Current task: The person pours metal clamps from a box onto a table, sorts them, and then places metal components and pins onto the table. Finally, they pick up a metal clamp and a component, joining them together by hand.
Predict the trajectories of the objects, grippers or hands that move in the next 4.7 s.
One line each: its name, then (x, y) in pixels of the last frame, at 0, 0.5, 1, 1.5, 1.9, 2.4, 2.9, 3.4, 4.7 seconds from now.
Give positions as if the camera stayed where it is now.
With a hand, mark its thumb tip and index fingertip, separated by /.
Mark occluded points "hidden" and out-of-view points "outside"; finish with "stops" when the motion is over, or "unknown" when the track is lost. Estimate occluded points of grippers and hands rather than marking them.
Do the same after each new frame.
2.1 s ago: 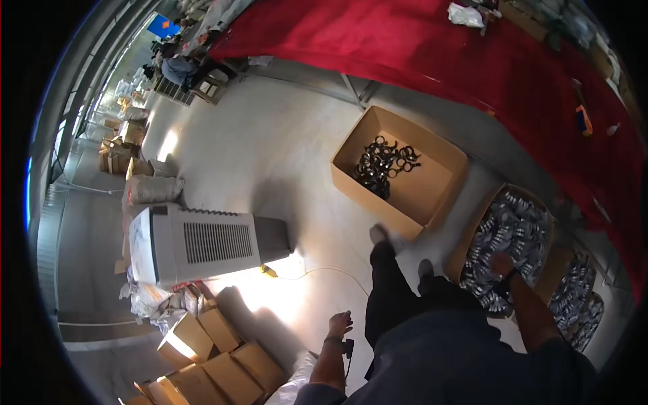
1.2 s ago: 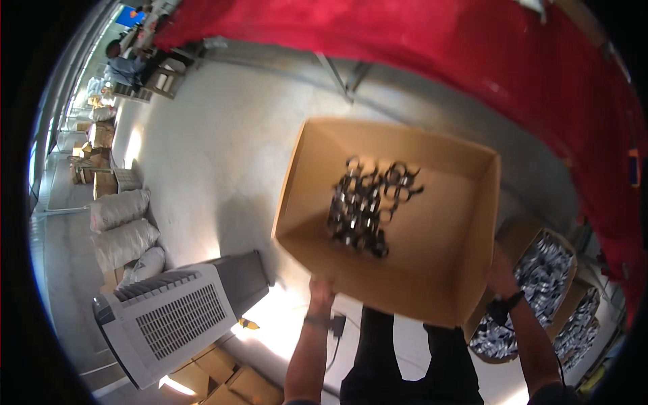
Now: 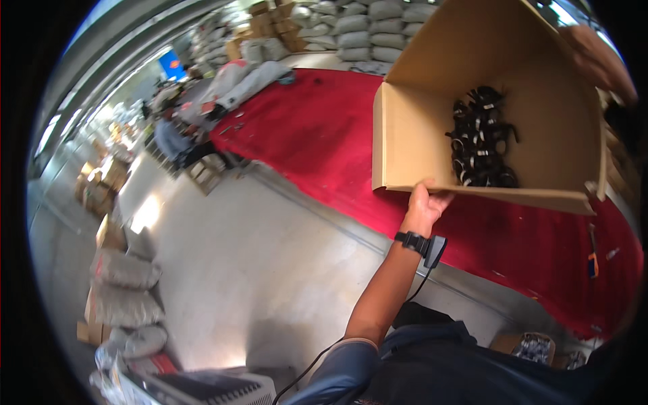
open cardboard box: (488, 116) (455, 63) (413, 42) (397, 49) (406, 42) (420, 50) (528, 149) (429, 371) (404, 300)
pile of black metal clamps: (481, 140) (472, 96) (430, 88) (382, 127) (382, 133) stops
left hand: (428, 179)/(434, 173) (458, 126)/(465, 123) (435, 111)/(439, 108) (423, 115)/(428, 113) (434, 106)/(439, 102) (445, 107)/(452, 106) (460, 126)/(462, 103) (410, 296)/(452, 283) (322, 189)/(308, 178)
right hand: (554, 50)/(541, 32) (452, 6)/(451, 5) (362, 20)/(359, 15) (339, 55)/(341, 53) (337, 54)/(340, 48) (338, 22)/(334, 11) (540, 292)/(589, 310) (328, 389)/(329, 387) (393, 303)/(395, 305)

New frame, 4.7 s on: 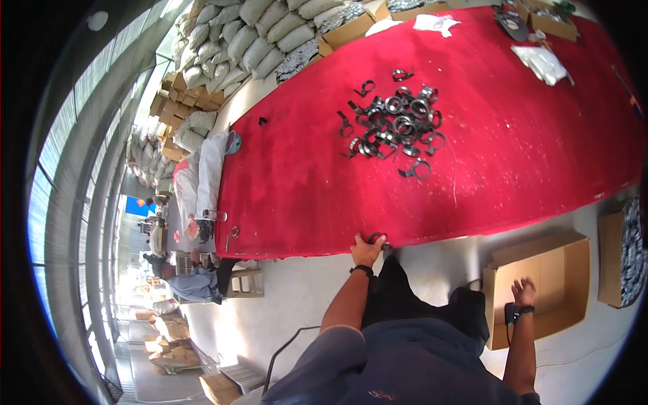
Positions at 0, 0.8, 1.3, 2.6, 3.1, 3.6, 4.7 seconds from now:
black metal ring clamp: (377, 241) (285, 146) (281, 131) stops
left hand: (393, 235)/(366, 232) (287, 152)/(286, 159) (363, 146)/(362, 129) (355, 166)/(357, 159) (354, 134)/(345, 120) (358, 152)/(355, 137) (383, 133)/(379, 126)
right hand: (531, 282)/(532, 281) (480, 167)/(496, 161) unknown

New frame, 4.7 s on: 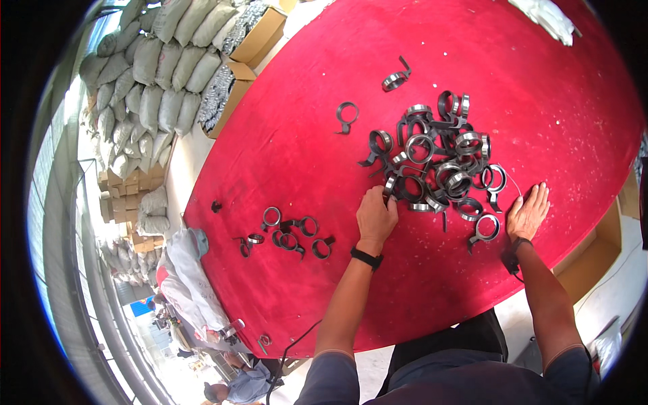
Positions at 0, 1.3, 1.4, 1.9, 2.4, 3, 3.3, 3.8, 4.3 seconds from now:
black metal ring clamp: (347, 114) (347, 114) (347, 114) (347, 114) (347, 114) (348, 120) (309, 166) stops
left hand: (395, 198)/(385, 190) (300, 230)/(283, 217) (347, 194)/(327, 178) (377, 164)/(372, 156) (306, 227)/(299, 215) (370, 147)/(360, 126) (325, 182)/(323, 175) (406, 150)/(414, 137) (354, 203)/(357, 195)

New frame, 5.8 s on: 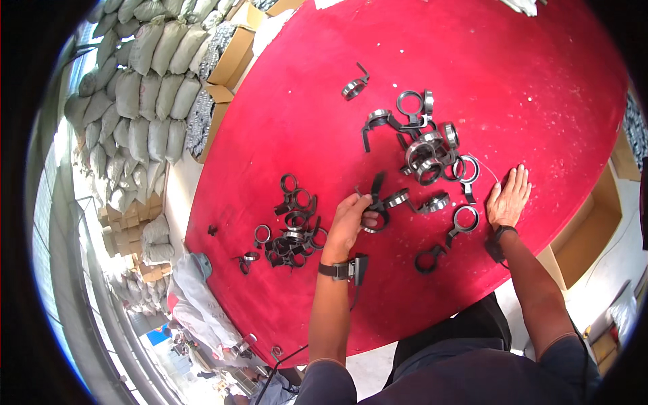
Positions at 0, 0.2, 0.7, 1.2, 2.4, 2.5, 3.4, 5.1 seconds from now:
black metal ring clamp: (465, 221) (465, 221) (465, 221) (465, 221) (465, 221) (465, 221) (366, 263) (361, 261)
left hand: (367, 195)/(370, 203) (342, 207)/(346, 207) (296, 243)/(293, 233) (427, 262)/(432, 233) (422, 188)/(418, 178) (420, 191)/(416, 182) (357, 257)/(360, 245) (336, 218)/(333, 208)

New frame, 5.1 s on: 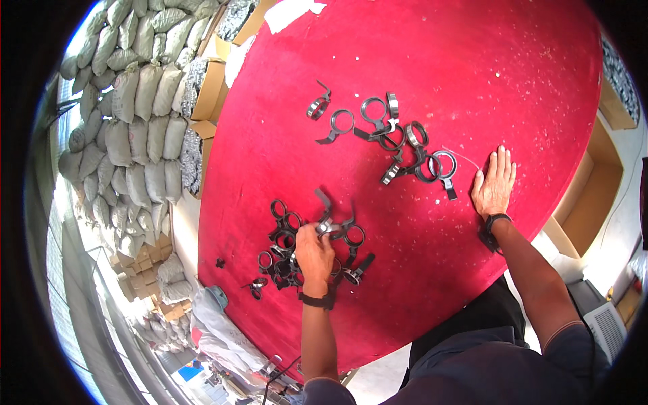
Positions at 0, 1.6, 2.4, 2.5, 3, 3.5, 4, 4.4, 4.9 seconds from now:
black metal ring clamp: (442, 167) (442, 167) (442, 167) (442, 167) (432, 159) (348, 232) hidden hidden hidden
black metal ring clamp: hidden (407, 110) (407, 110) (407, 110) (407, 110) (407, 110) (401, 109) (374, 179) hidden
black metal ring clamp: hidden (381, 155) (381, 155) (381, 155) (381, 155) (381, 155) (381, 155) (359, 180) (333, 183)
left hand: (324, 236)/(319, 228) (373, 190)/(372, 185) (307, 233)/(301, 226) (307, 237)/(299, 225) (458, 167)/(452, 143) (376, 238)/(380, 223) (425, 134)/(427, 110) (396, 205)/(398, 183) (413, 225)/(404, 204)

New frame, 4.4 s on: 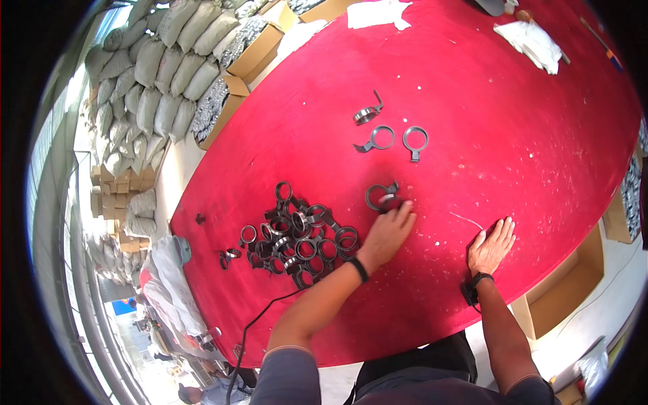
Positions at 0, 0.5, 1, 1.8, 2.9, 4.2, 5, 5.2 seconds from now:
pile of black metal clamps: (299, 241) (299, 241) (299, 241) (299, 241) (299, 241) (274, 215) (262, 205) (262, 205)
black metal ring clamp: (368, 112) (368, 112) (368, 112) (399, 136) hidden hidden hidden hidden
black metal ring clamp: (381, 139) (381, 139) (381, 139) (402, 149) hidden hidden hidden hidden
black metal ring clamp: (377, 196) (354, 183) stops
left hand: (399, 232)/(408, 213) (407, 256)/(408, 234) (399, 248)/(378, 230) (411, 253)/(389, 238) (406, 256)/(383, 240) (304, 240)/(274, 233) (284, 249)/(273, 248) (328, 304)/(322, 297)
right hand: (484, 232)/(502, 219) (485, 230)/(504, 218) (486, 218)/(499, 197) (411, 130)/(398, 121) (560, 111)/(555, 101) (337, 139)/(334, 126) (305, 204)/(307, 197) (357, 273)/(358, 264)

